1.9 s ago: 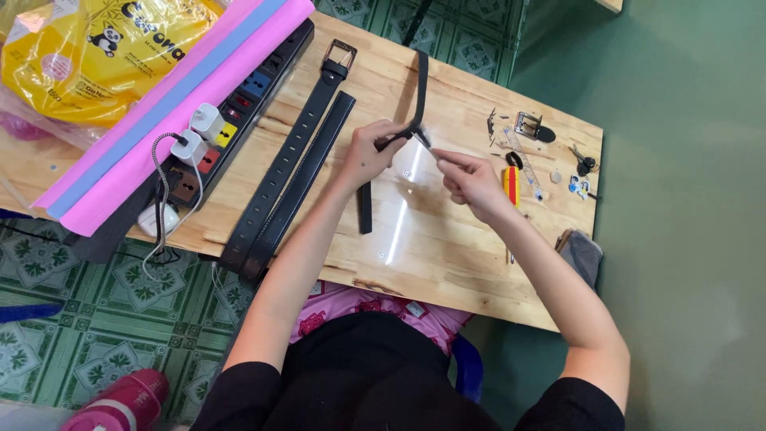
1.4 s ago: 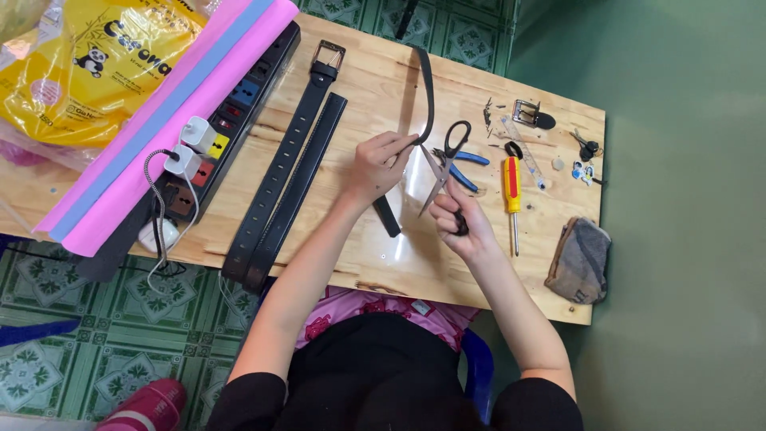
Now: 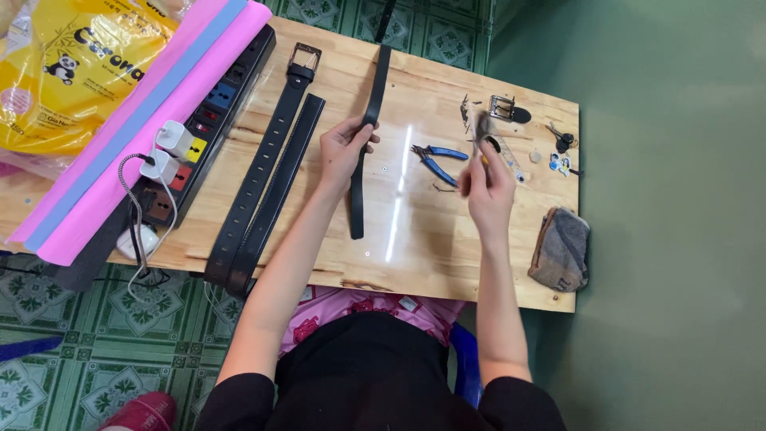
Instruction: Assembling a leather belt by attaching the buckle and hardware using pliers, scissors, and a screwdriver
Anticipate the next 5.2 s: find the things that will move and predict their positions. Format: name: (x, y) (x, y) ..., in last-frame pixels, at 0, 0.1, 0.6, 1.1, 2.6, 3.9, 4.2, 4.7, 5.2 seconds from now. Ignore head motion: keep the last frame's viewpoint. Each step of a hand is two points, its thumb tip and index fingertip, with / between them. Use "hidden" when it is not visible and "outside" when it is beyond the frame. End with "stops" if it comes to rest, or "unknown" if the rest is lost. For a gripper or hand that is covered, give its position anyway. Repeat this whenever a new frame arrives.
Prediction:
narrow black leather strap: (366, 132) (363, 129) (380, 129) (384, 132) stops
black-handled scissors: (481, 138) (463, 132) (388, 117) (374, 114) (349, 107) stops
left hand: (372, 126)/(373, 116) (368, 125)/(367, 115) (384, 133)/(380, 123) (389, 139)/(384, 130) stops
right hand: (474, 159)/(474, 136) (463, 141)/(459, 123) (384, 125)/(385, 121) (375, 121)/(385, 111) (429, 164)/(431, 158) stops

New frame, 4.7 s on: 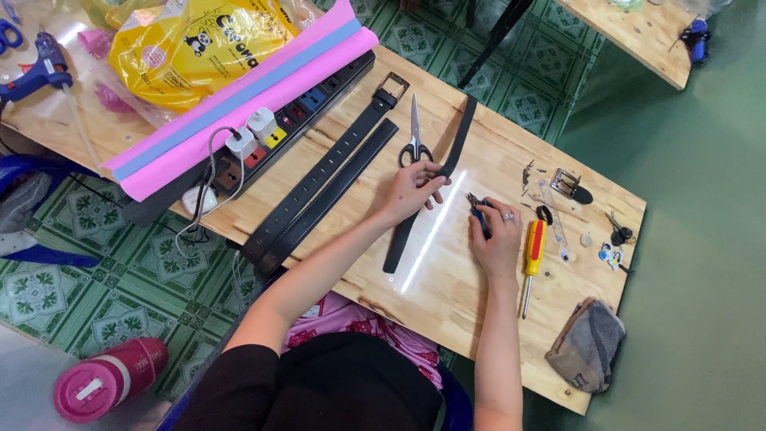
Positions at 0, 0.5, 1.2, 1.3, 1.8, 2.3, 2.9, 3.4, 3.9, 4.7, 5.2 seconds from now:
narrow black leather strap: (442, 176) (441, 176) (440, 177) (446, 177) (458, 190) stops
left hand: (443, 179)/(443, 170) (443, 180)/(443, 171) (439, 166)/(447, 169) (443, 169)/(448, 171) (457, 181)/(463, 185) (464, 188)/(466, 194) stops
right hand: (471, 215)/(478, 210) (471, 216)/(478, 208) (481, 213)/(491, 213) (484, 214)/(492, 213) (470, 214)/(488, 209) (469, 211)/(489, 204) (469, 213)/(486, 200) (463, 209)/(479, 197) (468, 212)/(484, 199) (469, 211)/(488, 198) (476, 214)/(492, 204)

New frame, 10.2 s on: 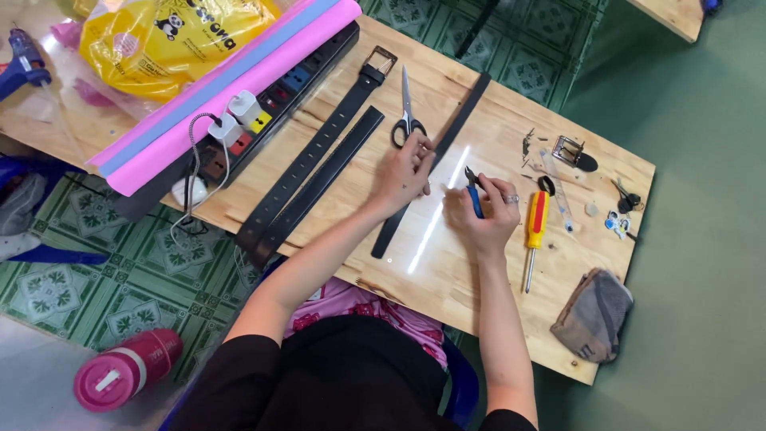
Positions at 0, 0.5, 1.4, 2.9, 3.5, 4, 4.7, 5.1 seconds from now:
narrow black leather strap: (434, 160) (432, 166) (456, 168) (455, 169) (451, 170) (453, 170) (446, 162) (445, 165)
blue-handled cutting pliers: (475, 192) (480, 189) (479, 191) (477, 190) (469, 189) (465, 190) stops
left hand: (434, 156)/(434, 152) (436, 175)/(435, 159) (451, 175)/(459, 167) (455, 176)/(462, 162) (449, 176)/(462, 167) (446, 183)/(461, 168) (446, 164)/(447, 159) (451, 167)/(448, 162)

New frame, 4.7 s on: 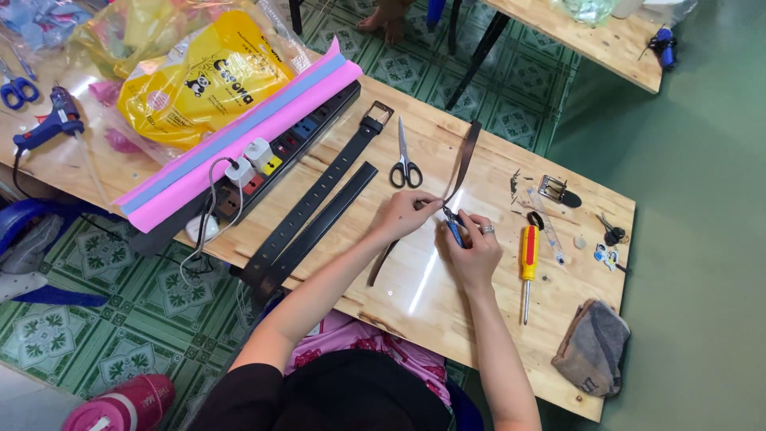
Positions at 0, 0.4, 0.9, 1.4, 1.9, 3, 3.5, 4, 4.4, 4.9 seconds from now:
blue-handled cutting pliers: (454, 224) (454, 225) (461, 223) (471, 223) (468, 223) (473, 222) (470, 227) stops
left hand: (440, 203)/(441, 198) (445, 206)/(442, 201) (438, 202)/(440, 199) (438, 202)/(439, 200) (436, 200)/(436, 196) (431, 185)/(436, 187) (436, 188)/(444, 189) (438, 194)/(442, 195) (442, 196)/(446, 196) (444, 206)/(447, 203)
right hand: (446, 226)/(461, 211) (445, 225)/(460, 211) (450, 224)/(469, 211) (462, 224)/(476, 213) (459, 227)/(473, 216) (464, 231)/(482, 211) (465, 230)/(473, 213) stops

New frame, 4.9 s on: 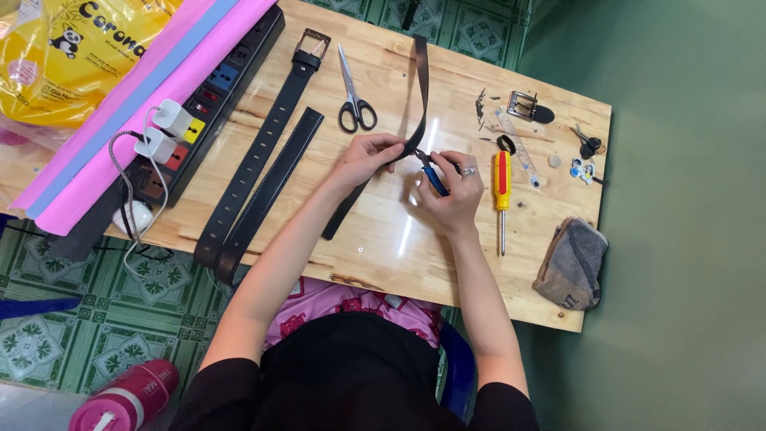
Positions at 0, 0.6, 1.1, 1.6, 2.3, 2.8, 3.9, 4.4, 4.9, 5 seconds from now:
left hand: (403, 146)/(407, 142) (404, 153)/(408, 145) (405, 152)/(407, 142) (407, 151)/(405, 134) (404, 154)/(410, 138) (401, 153)/(411, 143) (403, 161)/(414, 150) (402, 149)/(407, 133) stops

